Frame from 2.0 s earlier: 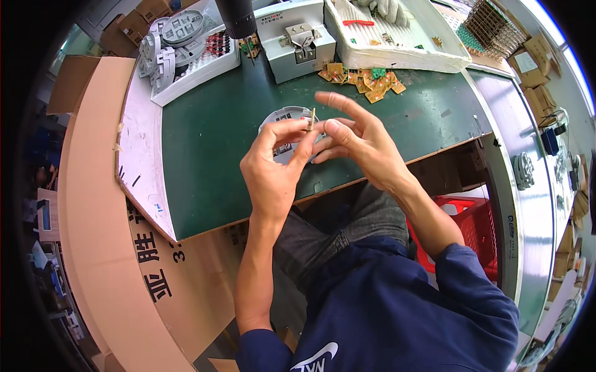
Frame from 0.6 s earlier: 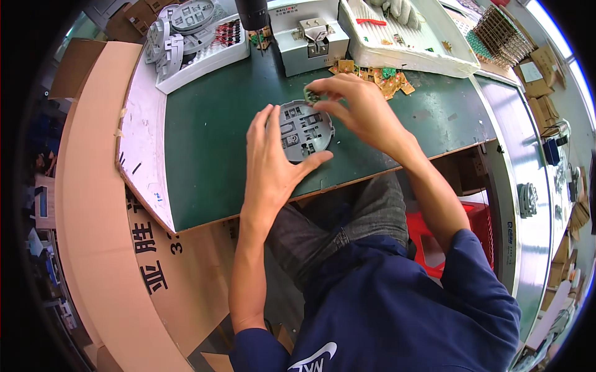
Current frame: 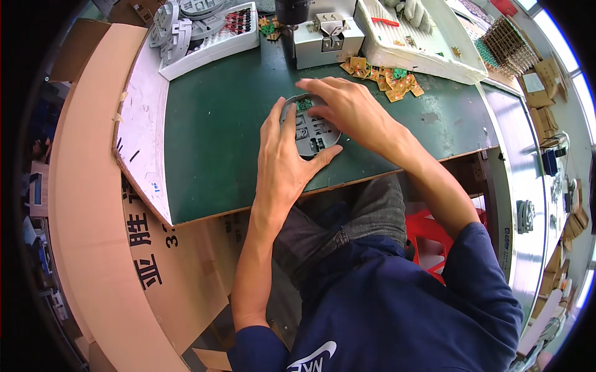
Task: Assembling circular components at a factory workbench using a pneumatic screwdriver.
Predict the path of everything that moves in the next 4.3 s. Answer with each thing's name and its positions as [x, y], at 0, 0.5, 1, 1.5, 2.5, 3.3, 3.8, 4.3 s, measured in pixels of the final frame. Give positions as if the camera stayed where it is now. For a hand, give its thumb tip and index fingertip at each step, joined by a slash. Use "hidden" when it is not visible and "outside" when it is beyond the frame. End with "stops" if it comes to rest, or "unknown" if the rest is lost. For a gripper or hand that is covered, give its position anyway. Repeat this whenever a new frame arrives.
black powered screwdriver: [292, 9] [289, 5] outside outside outside [331, 1] [314, 27] [311, 33]
right hand: [315, 110]/[305, 92] outside outside outside outside outside outside/[299, 2] [277, 0]/[294, 4]

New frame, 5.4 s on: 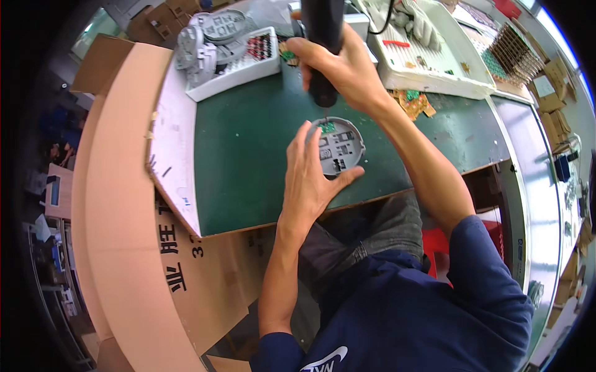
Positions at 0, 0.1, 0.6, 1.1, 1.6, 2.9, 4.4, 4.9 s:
black powered screwdriver: [322, 37] [333, 25] outside [285, 3] stops
round gray plastic housing: [335, 146] [330, 144] [330, 144] [325, 158] [463, 119] [467, 123] stops
round gray plastic housing: hidden hidden [190, 43] [183, 74] [270, 126] [322, 151] stops
small green circuit board: [327, 127] [327, 127] [327, 127] [325, 137] hidden [469, 113] stops
small green circuit board: hidden hidden hidden hidden hidden [394, 120] [377, 157] [370, 149]
left hand: [351, 165]/[311, 124] [314, 124]/[279, 96] [211, 38]/[178, 37] [170, 72]/[168, 68] [254, 125]/[254, 119] [351, 153]/[347, 132] [366, 159]/[367, 156] [359, 157]/[358, 146]
right hand: [290, 41]/[300, 41] [299, 26]/[306, 24] [316, 104]/[330, 50] [320, 190]/[315, 138] [450, 131]/[464, 102] [393, 135]/[395, 103] [388, 167]/[361, 152] [371, 165]/[357, 140]

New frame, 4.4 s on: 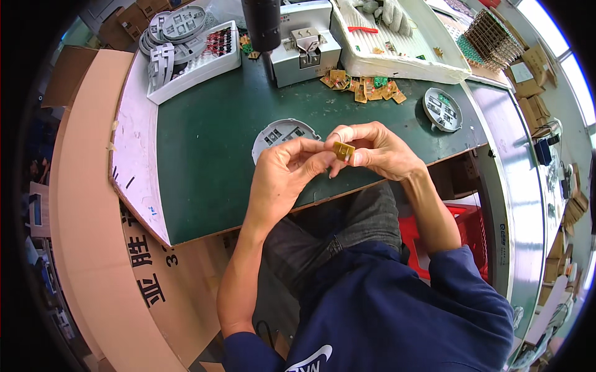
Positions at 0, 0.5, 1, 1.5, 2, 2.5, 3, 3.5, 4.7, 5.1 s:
black powered screwdriver: [262, 22] [262, 22] [262, 22] [262, 22] [262, 22] [262, 22] [262, 22] [318, 10] [313, 40] [302, 47]
round gray plastic housing: [285, 147] [285, 147] [285, 147] [285, 147] [290, 151] [288, 153] [290, 151] [289, 151] [312, 148] [312, 148]
small green circuit board: [343, 151] [335, 143] [335, 143] [328, 147] [280, 127] [276, 135] [303, 128] stops
left hand: [331, 155]/[332, 151] [323, 152]/[321, 141] [321, 155]/[319, 141] [316, 160]/[314, 147] [318, 175]/[260, 129] [308, 176]/[263, 134] [314, 176]/[268, 137] [313, 175]/[272, 136] [332, 173]/[292, 130] [332, 173]/[293, 129]
right hand: [355, 161]/[325, 147] [337, 160]/[320, 135] [337, 156]/[320, 132] [331, 160]/[312, 135] [288, 132]/[277, 114] [290, 141]/[275, 122] [321, 58]/[316, 34] outside [270, 46]/[273, 19] [259, 61]/[269, 52]

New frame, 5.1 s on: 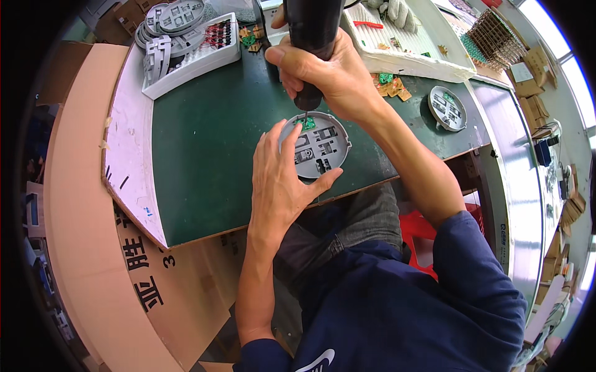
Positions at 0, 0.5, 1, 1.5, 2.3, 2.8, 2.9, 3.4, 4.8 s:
black powered screwdriver: [313, 37] [299, 37] outside stops
round gray plastic housing: [448, 109] [448, 109] [448, 109] [448, 109] [448, 109] [437, 88] [431, 96] [429, 124] [429, 124]
round gray plastic housing: [316, 145] [316, 147] [313, 148] [395, 176] [487, 99] [501, 116] [493, 112] [474, 107] [455, 121]
small green circuit board: [306, 124] [306, 124] [306, 124] [350, 152] [456, 117] [492, 106] hidden hidden hidden
left hand: [336, 171]/[296, 125] [334, 169]/[295, 126] [334, 170]/[269, 110] [350, 210]/[329, 126] [407, 133]/[429, 108] [432, 94]/[434, 92] [431, 100]/[432, 95] [454, 160]/[449, 155] [409, 130]/[411, 95]
right hand: [264, 51]/[275, 43] [255, 61]/[257, 32] [297, 89]/[305, 50] [388, 173]/[331, 142] [477, 103]/[477, 82] [497, 115]/[481, 98] [478, 110]/[472, 93] [437, 111]/[463, 85] [422, 138]/[426, 82]

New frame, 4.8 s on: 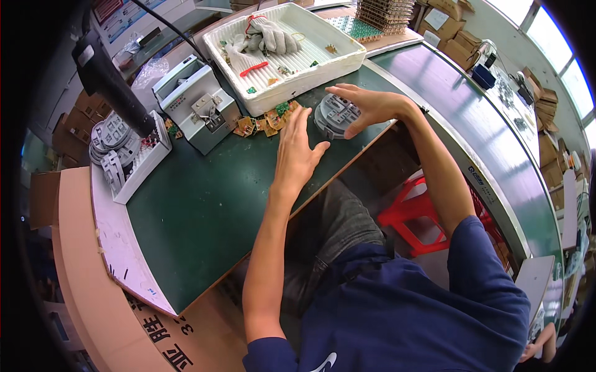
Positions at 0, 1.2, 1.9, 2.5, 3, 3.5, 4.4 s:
round gray plastic housing: [335, 126] [343, 110] [446, 102] [428, 101] stops
round gray plastic housing: [339, 113] [344, 100] [447, 99] [430, 97] stops
short stack of gray housings: hidden hidden [111, 168] [110, 161] [139, 198] [188, 217] [188, 217]
left hand: [325, 138]/[311, 109] [352, 147]/[345, 130] [216, 198]/[211, 184] [122, 162]/[97, 160] [131, 205]/[136, 198] [144, 192]/[125, 191] [109, 137]/[98, 148]
right hand: [342, 138]/[326, 87] [323, 122]/[345, 81] [441, 104]/[448, 83] [315, 156]/[300, 138] [304, 143]/[296, 130] [278, 136]/[273, 117] [280, 139]/[270, 119]

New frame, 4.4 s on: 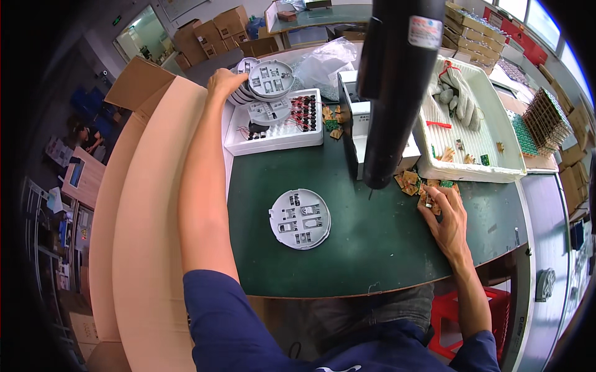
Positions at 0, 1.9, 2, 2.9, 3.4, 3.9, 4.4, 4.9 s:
tall stack of gray housings: [242, 82] [261, 174] stops
small green circuit board: [429, 201] [406, 239] [402, 237] [388, 231] [386, 234] [407, 242] [414, 249] [411, 252]
left hand: [248, 78]/[228, 79] [392, 247]/[397, 228] [393, 248]/[396, 236] [388, 239]/[382, 238] [384, 240]/[377, 229] [397, 250]/[396, 241] [397, 255]/[400, 247] [394, 257]/[397, 250]
right hand: [423, 209]/[428, 187] [397, 253]/[405, 220] [392, 253]/[401, 223] [385, 249]/[396, 222] [392, 245]/[398, 227] [406, 249]/[402, 228] [411, 259]/[401, 234] [408, 264]/[399, 240]

